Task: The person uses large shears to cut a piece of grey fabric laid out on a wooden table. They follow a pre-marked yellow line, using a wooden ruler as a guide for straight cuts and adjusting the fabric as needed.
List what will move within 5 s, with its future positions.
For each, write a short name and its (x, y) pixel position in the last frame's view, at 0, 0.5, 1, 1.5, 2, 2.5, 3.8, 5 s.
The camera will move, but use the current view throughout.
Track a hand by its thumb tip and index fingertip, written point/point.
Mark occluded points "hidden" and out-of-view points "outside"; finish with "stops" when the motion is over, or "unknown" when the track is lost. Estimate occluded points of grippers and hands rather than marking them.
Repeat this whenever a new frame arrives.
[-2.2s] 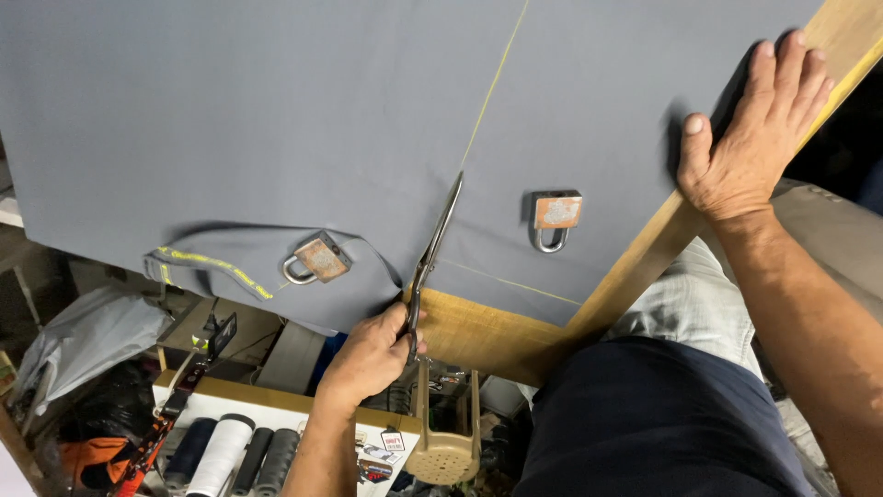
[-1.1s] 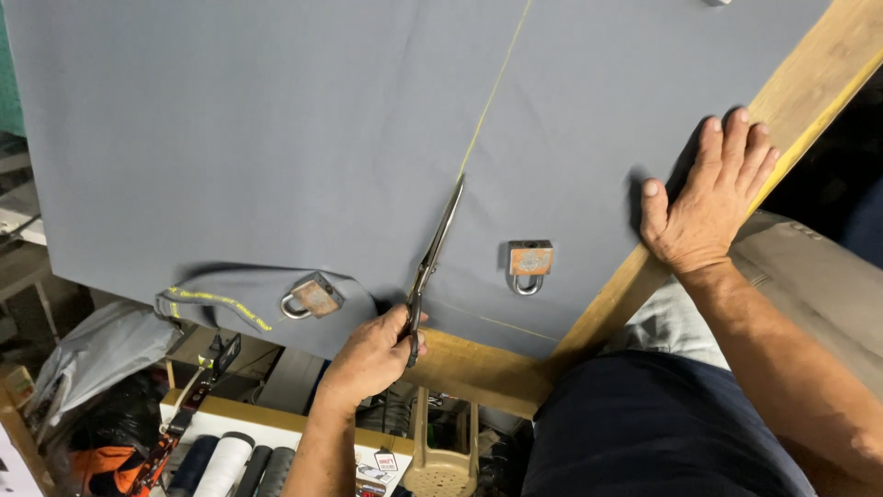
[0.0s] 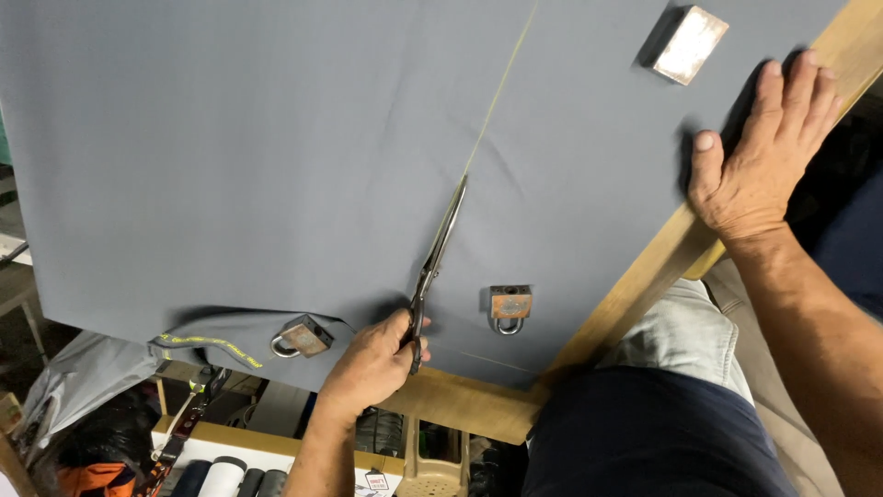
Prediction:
large metal shears with black handles: (430, 269) (438, 246) (448, 221) (461, 188) (474, 156) (485, 124) (526, 29) outside
left hand: (411, 341)/(429, 330) (418, 322)/(435, 315) (428, 299)/(445, 293) (435, 272)/(456, 266) (443, 243)/(466, 240) (455, 217)/(477, 211) (497, 129)/(513, 136) (559, 36)/(554, 48)
right hand: (702, 134)/(776, 64) (750, 80)/outside (755, 66)/outside (754, 67)/outside (756, 64)/outside (757, 62)/outside (760, 60)/outside (752, 68)/outside

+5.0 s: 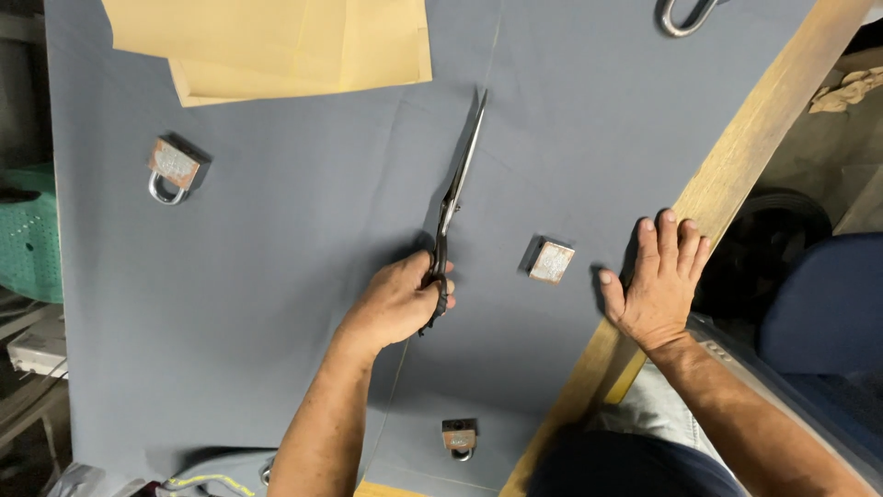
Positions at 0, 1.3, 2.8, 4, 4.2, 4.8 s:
large metal shears with black handles: (447, 210) (461, 166) (471, 150) (480, 123) (486, 109) (491, 75)
left hand: (445, 285)/(451, 277) (456, 243)/(465, 237) (466, 228)/(475, 237) (467, 195)/(487, 197) (492, 187)/(482, 189) (495, 159)/(485, 159)
right hand: (601, 271)/(645, 220) (599, 274)/(644, 222) (529, 50)/outside (531, 27)/outside (540, 18)/outside (538, 33)/outside

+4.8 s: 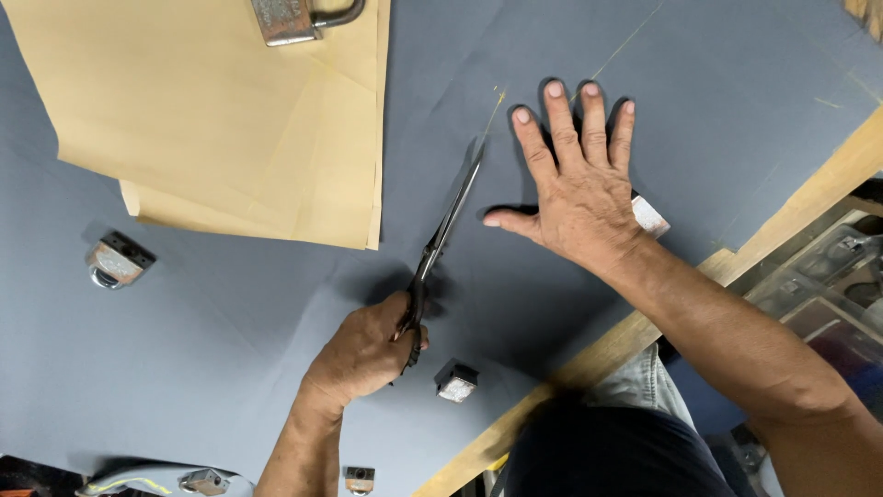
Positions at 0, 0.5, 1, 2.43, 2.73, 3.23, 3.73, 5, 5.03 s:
large metal shears with black handles: (430, 253) (436, 238) (441, 232) (548, 446) (598, 439) (572, 444) (577, 429) (454, 292) (454, 288)
left hand: (415, 334)/(406, 336) (420, 317)/(427, 315) (413, 314)/(436, 312) outside (355, 488)/(318, 487) outside outside (445, 371)/(460, 350) (445, 369)/(459, 350)
right hand: (480, 224)/(518, 112) (476, 222)/(535, 103) (480, 222)/(536, 97) (534, 453)/(531, 434) (570, 450)/(577, 438) (561, 452)/(563, 440) (564, 446)/(560, 425) (774, 161)/(847, 105) (775, 162)/(848, 105)

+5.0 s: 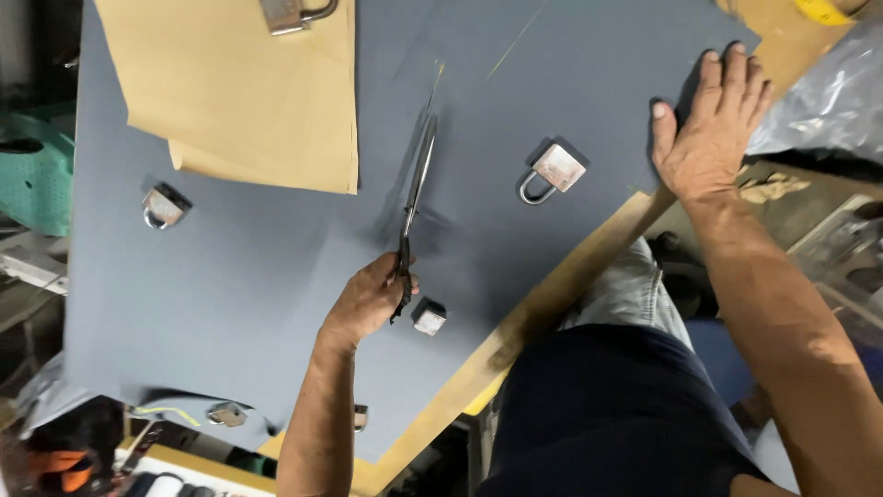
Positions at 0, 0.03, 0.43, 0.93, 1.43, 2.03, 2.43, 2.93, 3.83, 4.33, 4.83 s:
large metal shears with black handles: (410, 217) (409, 213) (388, 183) (345, 119) (348, 113) (347, 114) (347, 118) (357, 126) (381, 138) (392, 144) (406, 143)
left hand: (400, 276)/(418, 268) (399, 273)/(417, 267) (375, 244)/(379, 242) (274, 152)/(270, 155) (268, 136)/(272, 140) (255, 133)/(260, 135) (263, 142)/(266, 140) (282, 155)/(279, 153) (317, 174)/(323, 175) (339, 185)/(336, 184) (356, 186)/(358, 191)
right hand: (659, 101)/(712, 53) (659, 101)/(713, 52) (659, 100)/(716, 46) (653, 92)/(706, 33) unknown

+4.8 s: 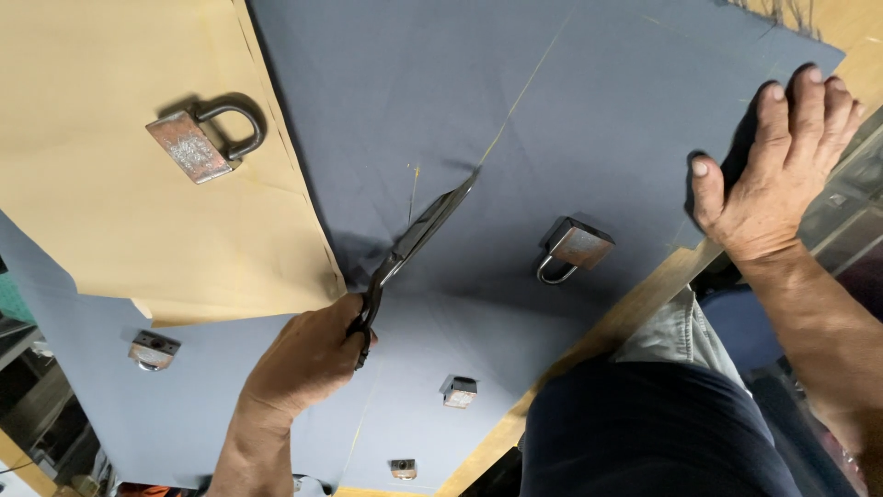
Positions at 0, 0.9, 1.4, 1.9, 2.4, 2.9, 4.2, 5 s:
large metal shears with black handles: (395, 260) (414, 255) (422, 250) (436, 235) (453, 211) (466, 191) (503, 142) (600, 281)
left hand: (350, 337)/(353, 336) (370, 335)/(384, 337) (382, 328)/(398, 331) (398, 315)/(411, 320) (409, 301)/(421, 307) (429, 284)/(436, 293) (487, 238)/(479, 246) (589, 378)/(576, 355)

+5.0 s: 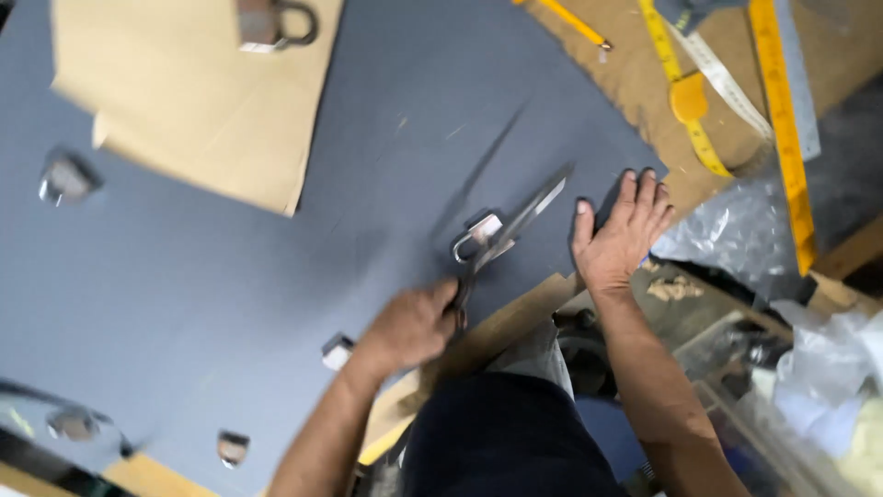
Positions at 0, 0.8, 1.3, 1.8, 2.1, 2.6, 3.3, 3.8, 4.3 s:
large metal shears with black handles: (491, 248) (434, 364) (495, 356) (615, 313) (650, 290) (695, 235) (692, 213) stops
left hand: (459, 320)/(455, 307) (451, 434)/(451, 419) (504, 416)/(497, 392) (622, 369)/(610, 364) (672, 351)/(658, 344) (752, 283)/(742, 278) (754, 263)/(748, 243) (747, 266)/(741, 244) (756, 260)/(754, 248)
right hand: (580, 206)/(629, 174) (599, 247)/(625, 228) (654, 276)/(665, 255) (665, 167)/(668, 140) (662, 131)/(670, 123) (669, 181)/(669, 183) (664, 182)/(664, 185) stops

